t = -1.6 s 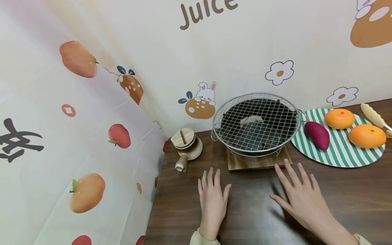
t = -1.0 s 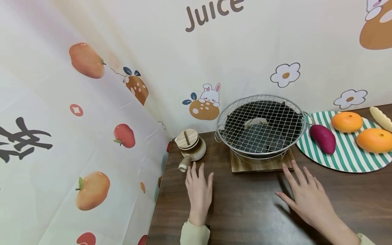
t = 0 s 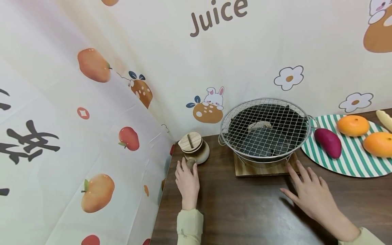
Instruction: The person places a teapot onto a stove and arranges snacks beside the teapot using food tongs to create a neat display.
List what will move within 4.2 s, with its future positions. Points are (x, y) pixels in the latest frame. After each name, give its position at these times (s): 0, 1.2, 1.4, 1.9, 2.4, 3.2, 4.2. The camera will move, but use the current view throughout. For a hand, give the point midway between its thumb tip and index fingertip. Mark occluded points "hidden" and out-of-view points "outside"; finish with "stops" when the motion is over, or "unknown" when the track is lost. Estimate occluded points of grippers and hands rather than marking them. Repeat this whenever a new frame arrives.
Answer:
ceramic teapot with wooden lid: (194, 149) (194, 149) (194, 149) (194, 149) (194, 150) (191, 144) (195, 121)
left hand: (190, 162) (190, 162) (190, 163) (191, 164) (191, 164) (187, 157) (188, 138)
right hand: (285, 178) (288, 174) (290, 171) stops

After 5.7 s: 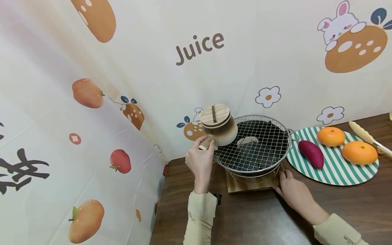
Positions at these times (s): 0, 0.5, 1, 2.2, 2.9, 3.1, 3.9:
ceramic teapot with wooden lid: (218, 126) (224, 125) stops
left hand: (210, 138) (216, 137) (217, 136) (207, 163) (225, 176) (229, 176) (237, 178)

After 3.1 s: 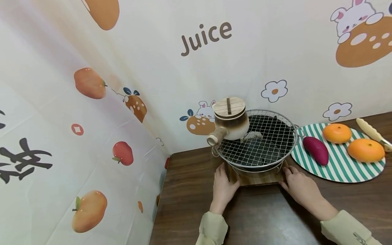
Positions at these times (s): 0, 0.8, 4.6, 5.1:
left hand: (232, 172) (240, 173) stops

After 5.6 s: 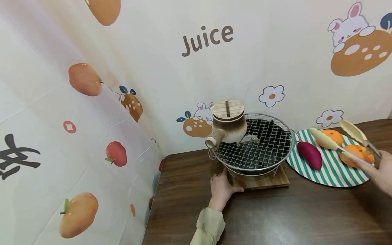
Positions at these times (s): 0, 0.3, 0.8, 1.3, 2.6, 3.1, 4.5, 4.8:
metal food tongs with cream tips: (350, 146) (335, 152) (329, 158) (330, 162) (334, 153) (338, 137) (294, 147) (291, 149)
purple sweet potato: (310, 155) (310, 155) (310, 155) (310, 155) (314, 140) (316, 124) (270, 135) (267, 137)
right hand: (370, 156) (358, 160) (347, 165) (346, 170) (356, 167) (359, 151) (312, 156) (310, 159)

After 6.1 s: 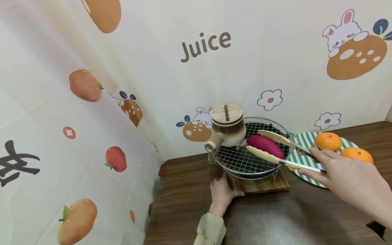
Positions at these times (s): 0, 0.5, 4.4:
metal food tongs with cream tips: (286, 152) (293, 144) hidden
right hand: (307, 163) (315, 153) unknown

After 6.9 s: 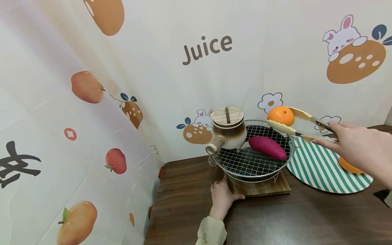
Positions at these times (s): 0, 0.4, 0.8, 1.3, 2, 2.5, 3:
metal food tongs with cream tips: (304, 127) (295, 130) (290, 131) (285, 132) (282, 132) stops
orange mandarin: (281, 117) (272, 121) (268, 124) (264, 125) (261, 125) stops
right hand: (327, 136) (315, 139) (309, 140) (304, 142) (299, 142) stops

